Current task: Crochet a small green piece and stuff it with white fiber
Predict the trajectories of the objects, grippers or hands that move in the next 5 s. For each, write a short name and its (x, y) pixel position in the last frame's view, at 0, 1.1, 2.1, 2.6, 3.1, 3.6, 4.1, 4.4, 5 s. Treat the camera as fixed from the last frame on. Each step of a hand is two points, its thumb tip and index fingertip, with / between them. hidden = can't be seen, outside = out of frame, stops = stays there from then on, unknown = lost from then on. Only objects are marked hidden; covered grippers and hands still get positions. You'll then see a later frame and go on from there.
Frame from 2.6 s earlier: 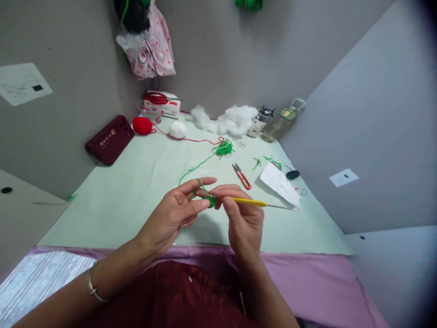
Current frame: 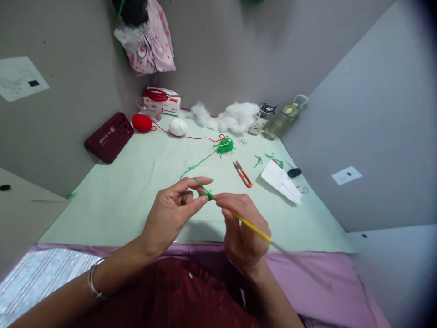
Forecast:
yellow-handled crochet hook: (254, 229) (248, 201) (220, 244) (251, 222) (259, 209) (251, 192) (257, 199) (259, 204) (260, 217)
right hand: (224, 210)/(213, 204) (227, 193)/(218, 193) (210, 210)/(200, 202) (223, 205)/(215, 198) (236, 200)/(226, 197) (240, 188)/(232, 191) (241, 196)/(228, 196) (241, 198)/(227, 197) (232, 207)/(221, 203)

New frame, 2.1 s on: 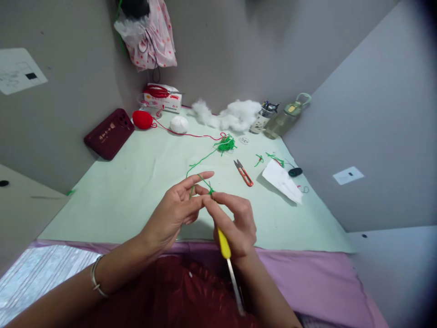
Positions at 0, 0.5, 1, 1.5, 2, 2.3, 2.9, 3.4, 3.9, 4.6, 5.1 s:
yellow-handled crochet hook: (224, 244) (256, 222) (264, 209) (256, 191) (262, 199) (264, 203) (265, 218) (241, 251) (260, 216) (266, 208) (267, 208)
right hand: (213, 209)/(204, 201) (227, 204)/(219, 197) (241, 200)/(230, 197) (244, 187)/(236, 190) (245, 195)/(232, 195) (245, 197)/(231, 196) (236, 206)/(225, 203) (216, 216)/(208, 207) (232, 203)/(222, 200) (246, 200)/(234, 196) (246, 201)/(234, 197)

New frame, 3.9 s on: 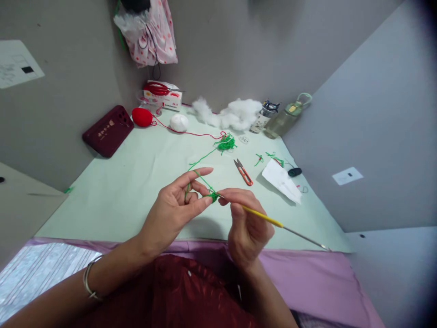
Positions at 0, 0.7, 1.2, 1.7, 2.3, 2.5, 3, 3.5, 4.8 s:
yellow-handled crochet hook: (261, 216) (267, 207) (268, 207) (248, 254) (268, 206) (258, 203) (251, 189) (259, 209) (265, 193)
left hand: (216, 195)/(212, 170) (212, 193)/(213, 172) (211, 193)/(214, 173) (216, 194)/(214, 176) (217, 194)/(215, 170) (221, 196)/(219, 171) (220, 202)/(225, 178) (217, 189)/(220, 179) (218, 195)/(222, 176)
right hand: (232, 202)/(222, 199) (246, 199)/(235, 195) (247, 200)/(234, 196) (222, 215)/(212, 209) (245, 198)/(234, 196) (236, 195)/(226, 194) (246, 186)/(234, 194) (233, 196)/(224, 190) (250, 190)/(238, 193)

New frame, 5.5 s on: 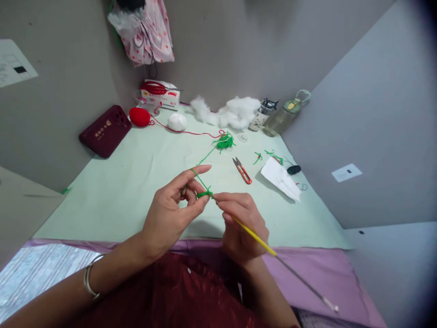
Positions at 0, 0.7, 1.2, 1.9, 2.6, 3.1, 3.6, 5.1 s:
yellow-handled crochet hook: (255, 238) (262, 198) (267, 198) (260, 197) (266, 210) (266, 208) (262, 204) (255, 202)
left hand: (208, 196)/(210, 170) (214, 194)/(216, 172) (213, 188)/(218, 177) (211, 194)/(214, 179) (210, 194)/(213, 178) (211, 188)/(216, 172) (212, 188)/(219, 178) (218, 198)/(220, 177)
right hand: (227, 213)/(215, 207) (242, 194)/(230, 195) (239, 192)/(228, 189) (238, 193)/(226, 192) (238, 203)/(226, 197) (239, 197)/(226, 193) (234, 193)/(224, 190) (232, 194)/(221, 194)

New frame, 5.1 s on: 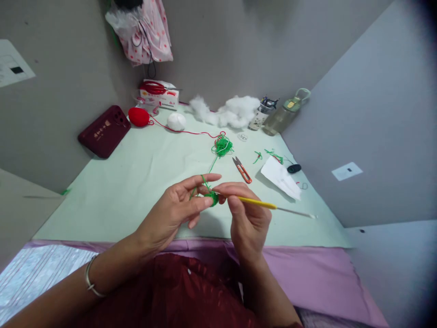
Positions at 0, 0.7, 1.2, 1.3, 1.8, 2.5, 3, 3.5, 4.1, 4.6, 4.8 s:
yellow-handled crochet hook: (255, 202) (256, 192) (262, 212) (245, 231) (256, 198) (255, 190) (260, 206) (262, 196) (253, 194) (258, 190) (257, 214)
left hand: (218, 198)/(220, 176) (213, 192)/(218, 182) (212, 195)/(215, 181) (216, 196)/(214, 173) (217, 194)/(218, 174) (214, 193)/(218, 179) (210, 197)/(214, 182) (212, 191)/(216, 175) (213, 193)/(216, 177) (211, 195)/(214, 182) (211, 196)/(213, 179)
right hand: (232, 194)/(221, 194) (238, 188)/(226, 189) (232, 202)/(220, 195) (219, 207)/(210, 196) (232, 190)/(221, 187) (238, 186)/(228, 187) (234, 200)/(223, 194) (240, 191)/(229, 191) (234, 189)/(224, 188) (242, 189)/(230, 191) (226, 203)/(215, 195)

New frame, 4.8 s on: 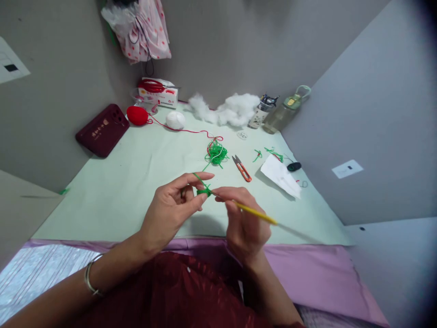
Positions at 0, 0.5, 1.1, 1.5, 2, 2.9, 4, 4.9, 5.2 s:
yellow-handled crochet hook: (256, 213) (253, 194) (252, 195) (258, 188) (245, 224) (255, 193) (255, 199) (258, 194) (261, 208)
left hand: (210, 195)/(212, 178) (214, 192)/(215, 171) (216, 194)/(219, 176) (209, 194)/(214, 179) (212, 191)/(218, 178) (213, 193)/(216, 177) (217, 192)/(216, 170) (209, 193)/(214, 179) (209, 195)/(214, 178)
right hand: (225, 202)/(214, 194) (232, 188)/(220, 187) (230, 189)/(221, 187) (243, 187)/(230, 189) (224, 201)/(213, 194) (232, 188)/(222, 186) (224, 192)/(216, 188) (237, 191)/(224, 191) (233, 202)/(225, 194)

